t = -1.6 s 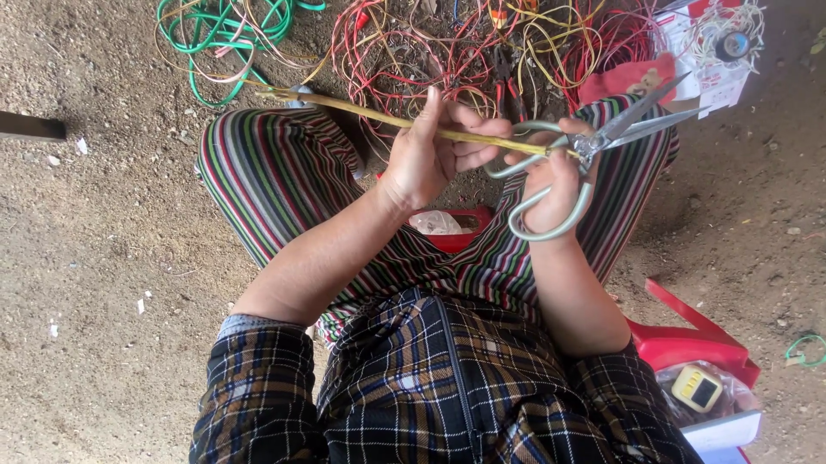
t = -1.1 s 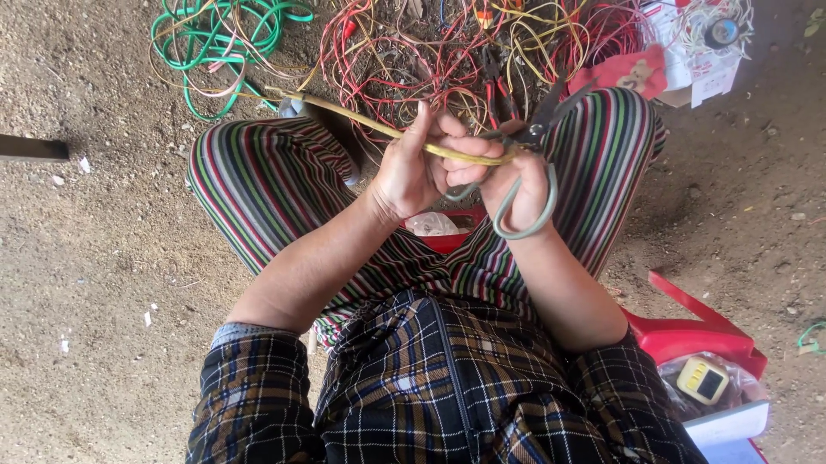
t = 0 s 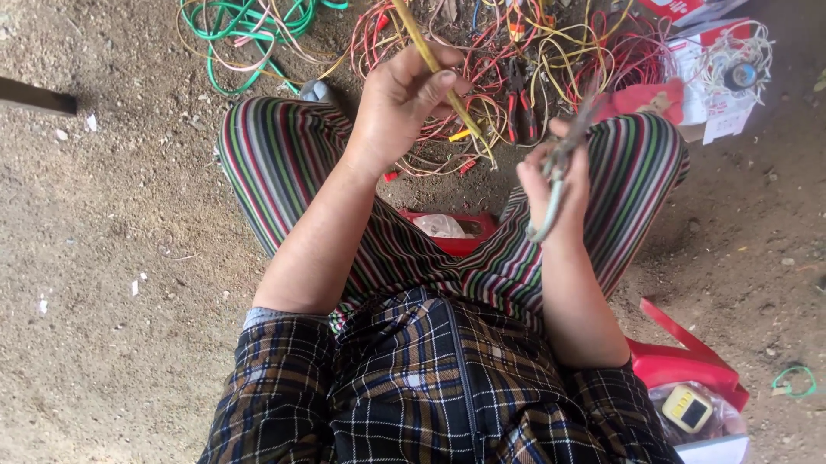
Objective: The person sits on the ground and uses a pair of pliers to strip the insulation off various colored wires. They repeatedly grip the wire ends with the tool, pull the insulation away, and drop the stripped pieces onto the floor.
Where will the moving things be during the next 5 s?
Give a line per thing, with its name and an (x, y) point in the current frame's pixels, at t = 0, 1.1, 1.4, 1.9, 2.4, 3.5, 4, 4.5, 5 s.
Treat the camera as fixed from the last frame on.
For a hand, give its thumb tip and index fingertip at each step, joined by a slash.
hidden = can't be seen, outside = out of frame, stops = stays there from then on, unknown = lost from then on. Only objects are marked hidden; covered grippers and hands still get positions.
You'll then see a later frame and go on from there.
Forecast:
large scissors with grey-green handles: (559, 161) (494, 177) (492, 178) (494, 180) (490, 177) (484, 172) (486, 158) (473, 168) (472, 168)
short yellow sheathed cable: (423, 49) (443, 56) (448, 58) (451, 60) (458, 62) (437, 53) (425, 45) (412, 39) (410, 35)
left hand: (450, 81)/(457, 55) (460, 88)/(467, 78) (464, 90)/(470, 83) (464, 89)/(470, 82) (467, 92)/(470, 96) (453, 70)/(445, 89) (440, 55)/(441, 67) (426, 45)/(434, 58) (424, 45)/(428, 62)
right hand: (516, 169)/(552, 124) (482, 183)/(503, 147) (482, 181)/(498, 153) (485, 182)/(494, 163) (457, 213)/(490, 156) (459, 190)/(481, 152) (491, 165)/(520, 134) (472, 176)/(489, 183) (464, 187)/(476, 190)

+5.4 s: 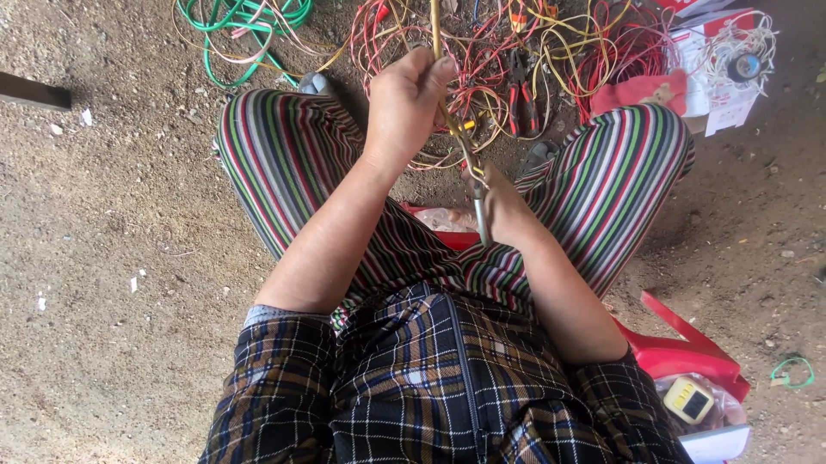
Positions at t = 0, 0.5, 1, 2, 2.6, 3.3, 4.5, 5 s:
large scissors with grey-green handles: (475, 174) (483, 178) (490, 163) (501, 164) (503, 165) (503, 177) (582, 154) (596, 147)
short yellow sheathed cable: (438, 46) (434, 48) (405, 34) (389, 46) (388, 47) (375, 37) (437, 66) (440, 72)
left hand: (448, 67)/(447, 84) (447, 63)/(442, 83) (421, 45)/(428, 50) (453, 71)/(459, 59) (459, 81)/(458, 72) (446, 72)/(444, 67) (484, 104)/(481, 104) (478, 102)/(484, 102)
right hand: (449, 219)/(467, 180) (465, 185)/(480, 194) (470, 203)/(468, 197) (451, 201)/(504, 169) (474, 183)/(513, 165) (487, 175)/(499, 183) (538, 152)/(537, 149) (542, 155)/(543, 146)

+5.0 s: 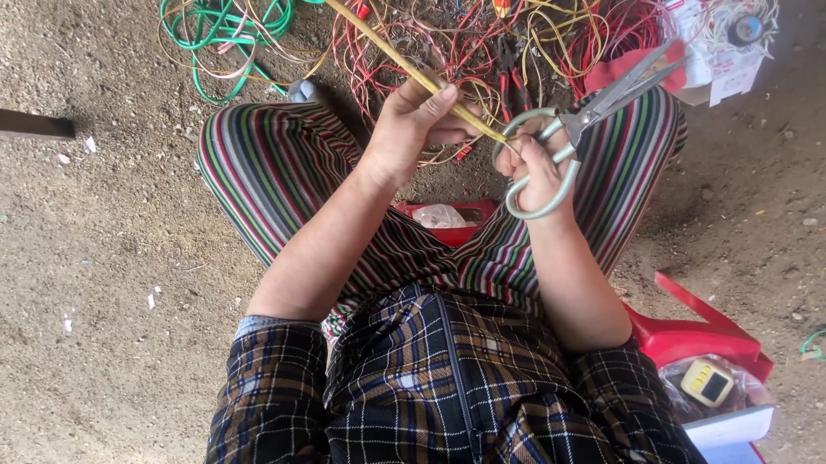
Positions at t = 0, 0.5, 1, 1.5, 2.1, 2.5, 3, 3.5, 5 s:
large scissors with grey-green handles: (576, 126) (586, 127) (571, 129) (583, 132) (576, 116) (591, 121) (583, 121) (584, 130) (579, 147)
short yellow sheathed cable: (407, 67) (407, 74) (430, 151) (429, 152) (430, 155) (426, 146) (429, 144) (451, 137) (478, 160)
left hand: (448, 93)/(455, 92) (456, 98)/(462, 111) (489, 169)/(503, 140) (494, 142)/(497, 138) (492, 159)/(500, 155) (490, 138)/(493, 134) (496, 140)/(494, 132) (492, 131)/(492, 128) (504, 147)/(499, 159)
right hand: (521, 141)/(522, 131) (533, 137)/(538, 125) (525, 133)/(524, 128) (520, 138)/(534, 117) (523, 147)/(519, 127) (556, 129)/(543, 110) (532, 136)/(534, 117) (526, 134)/(544, 110) (520, 139)/(541, 113)

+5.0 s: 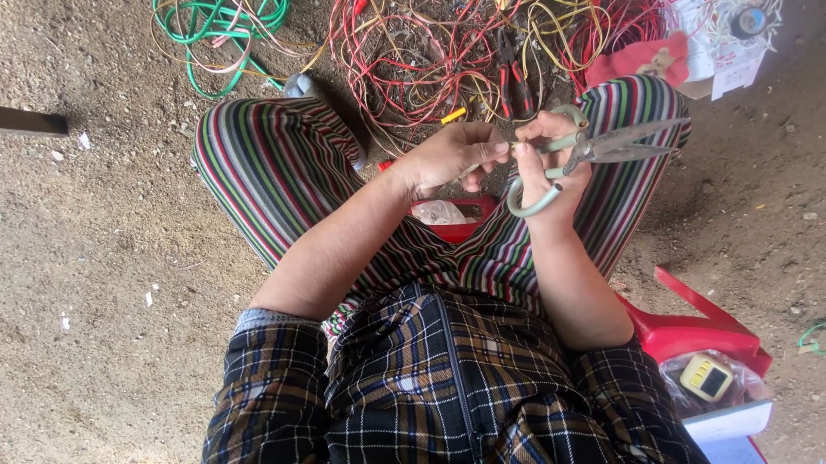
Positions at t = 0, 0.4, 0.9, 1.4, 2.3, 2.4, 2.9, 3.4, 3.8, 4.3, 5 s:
large scissors with grey-green handles: (583, 148) (594, 148) (576, 165) (569, 155) (574, 151) (571, 152) (560, 163) (559, 163) (557, 164) (557, 159) (553, 157)
short yellow sheathed cable: (480, 160) (478, 171) (480, 177) (479, 177) (479, 159) stops

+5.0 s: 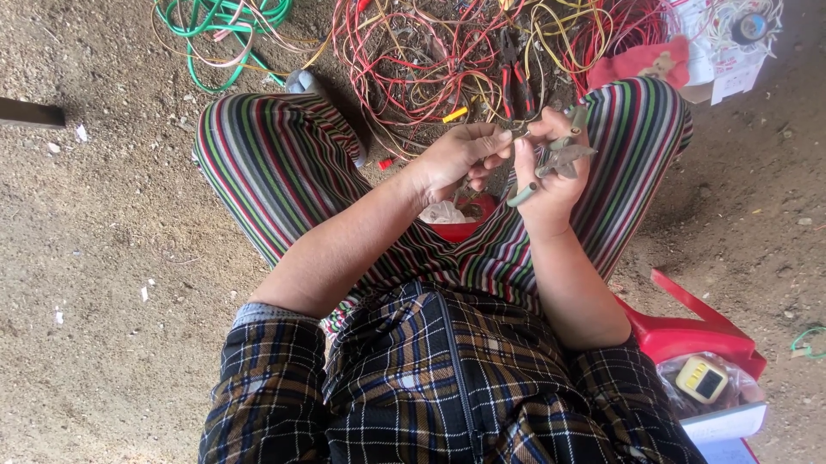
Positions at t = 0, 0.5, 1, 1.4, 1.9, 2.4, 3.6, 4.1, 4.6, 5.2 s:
large scissors with grey-green handles: (558, 156) (559, 155) (564, 148) (590, 122) (582, 120) stops
short yellow sheathed cable: (483, 157) (483, 158) (483, 152) (478, 134) (481, 136) (483, 137) (486, 147) stops
left hand: (508, 131)/(503, 152) (507, 131)/(503, 152) (508, 133)/(503, 150) (501, 130)/(496, 134) (502, 140)/(498, 137) (501, 143)/(499, 137) (506, 130)/(503, 146) (505, 126)/(501, 142) (506, 127)/(501, 146) (505, 133)/(501, 149)
right hand: (523, 135)/(550, 114) (522, 135)/(549, 114) (523, 134)/(544, 112) (545, 125)/(544, 108) (533, 133)/(531, 115) (533, 136)/(529, 119) (530, 136)/(532, 112) (538, 131)/(533, 111) (531, 134)/(532, 113) (526, 135)/(539, 109)

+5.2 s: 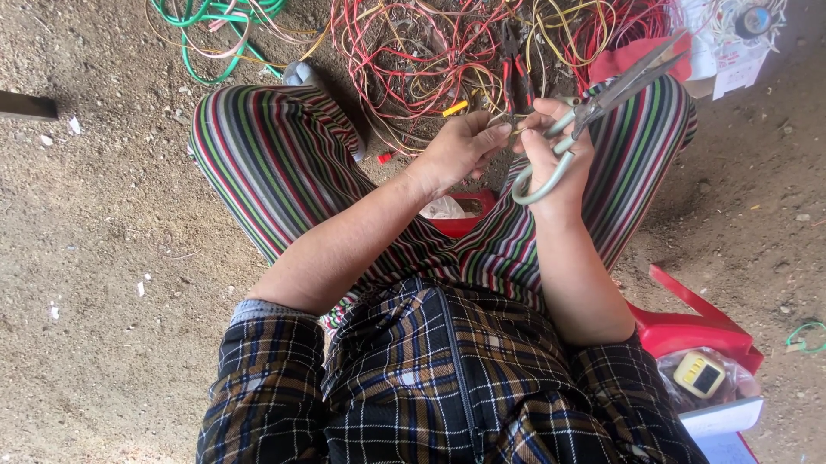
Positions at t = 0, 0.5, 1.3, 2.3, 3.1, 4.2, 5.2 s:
large scissors with grey-green handles: (583, 115) (588, 109) (588, 105) (580, 125) (596, 112) (540, 109) (528, 81)
short yellow sheathed cable: (487, 140) (488, 138) (486, 134) (482, 131) (491, 115) (469, 39) outside
left hand: (506, 129)/(502, 145) (510, 132)/(507, 144) (499, 115)/(504, 131) (497, 111)/(502, 127) (495, 115)/(491, 107) (470, 32)/(472, 55) (446, 35)/(453, 40)
right hand: (527, 131)/(540, 104) (527, 136)/(533, 108) (525, 141)/(535, 100) (521, 126)/(543, 101) (538, 128)/(556, 104) (498, 126)/(537, 85) (497, 115)/(548, 94)

